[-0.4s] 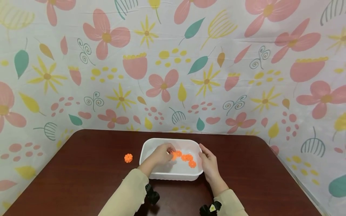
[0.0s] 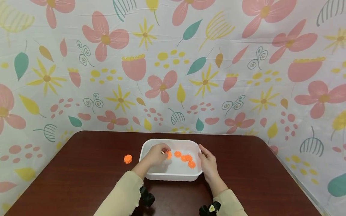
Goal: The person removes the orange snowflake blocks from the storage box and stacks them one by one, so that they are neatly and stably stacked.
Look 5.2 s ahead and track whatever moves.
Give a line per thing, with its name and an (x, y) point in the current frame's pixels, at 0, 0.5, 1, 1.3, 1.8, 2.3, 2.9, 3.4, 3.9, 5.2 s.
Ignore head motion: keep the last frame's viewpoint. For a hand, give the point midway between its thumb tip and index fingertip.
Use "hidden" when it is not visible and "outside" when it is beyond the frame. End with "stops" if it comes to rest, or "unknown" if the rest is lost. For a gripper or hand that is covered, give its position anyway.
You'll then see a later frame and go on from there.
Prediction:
orange snowflake block: (169, 155) (166, 154) (164, 152) (160, 149) (156, 148) (150, 146) (141, 144) (131, 147) (128, 151) (128, 156)
left hand: (175, 153) (172, 152) (170, 150) (166, 148) (162, 147) (155, 145) (146, 142) (136, 145) (132, 149) (131, 154)

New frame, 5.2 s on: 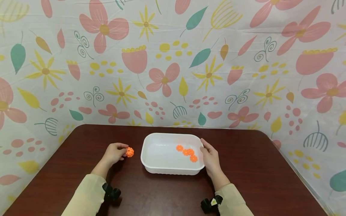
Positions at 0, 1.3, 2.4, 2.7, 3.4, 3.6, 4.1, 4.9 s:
left hand: (133, 149) (141, 141) (170, 142) (176, 142) (187, 142) (187, 144) (184, 149) (185, 154)

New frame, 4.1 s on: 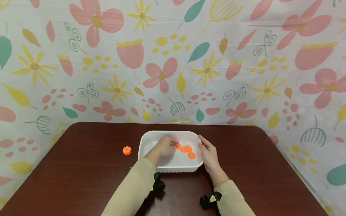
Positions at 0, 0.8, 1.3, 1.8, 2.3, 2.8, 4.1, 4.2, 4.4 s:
orange snowflake block: (177, 146) (177, 151) (180, 151) (179, 150) (180, 149) (172, 148) (150, 138) (149, 137) (146, 137)
left hand: (182, 146) (183, 151) (184, 152) (184, 152) (183, 147) (177, 145) (154, 136) (153, 136) (149, 135)

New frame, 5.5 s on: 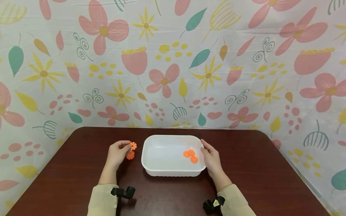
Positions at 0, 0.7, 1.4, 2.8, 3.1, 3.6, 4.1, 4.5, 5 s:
orange snowflake block: (133, 146) (130, 152) stops
left hand: (136, 144) (133, 149) (133, 151) (140, 140) (148, 140) (159, 140) (169, 142) (179, 145) (189, 148)

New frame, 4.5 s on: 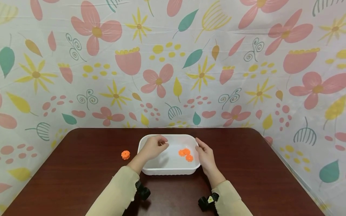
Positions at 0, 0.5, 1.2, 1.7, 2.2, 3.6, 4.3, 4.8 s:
orange snowflake block: (182, 152) (182, 152) (182, 152) (182, 152) (180, 154) (179, 151) (169, 149) (161, 146)
left hand: (174, 144) (184, 147) (187, 152) (187, 154) (185, 153) (183, 149) (174, 146) (166, 144)

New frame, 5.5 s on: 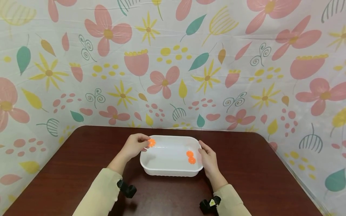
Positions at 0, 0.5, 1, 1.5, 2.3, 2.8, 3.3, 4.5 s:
orange snowflake block: (151, 143) (145, 141) (139, 141) (132, 143) (125, 147) (125, 150) (128, 150) (130, 151)
left hand: (156, 141) (150, 140) (142, 140) (135, 141) (128, 145) (128, 147) stops

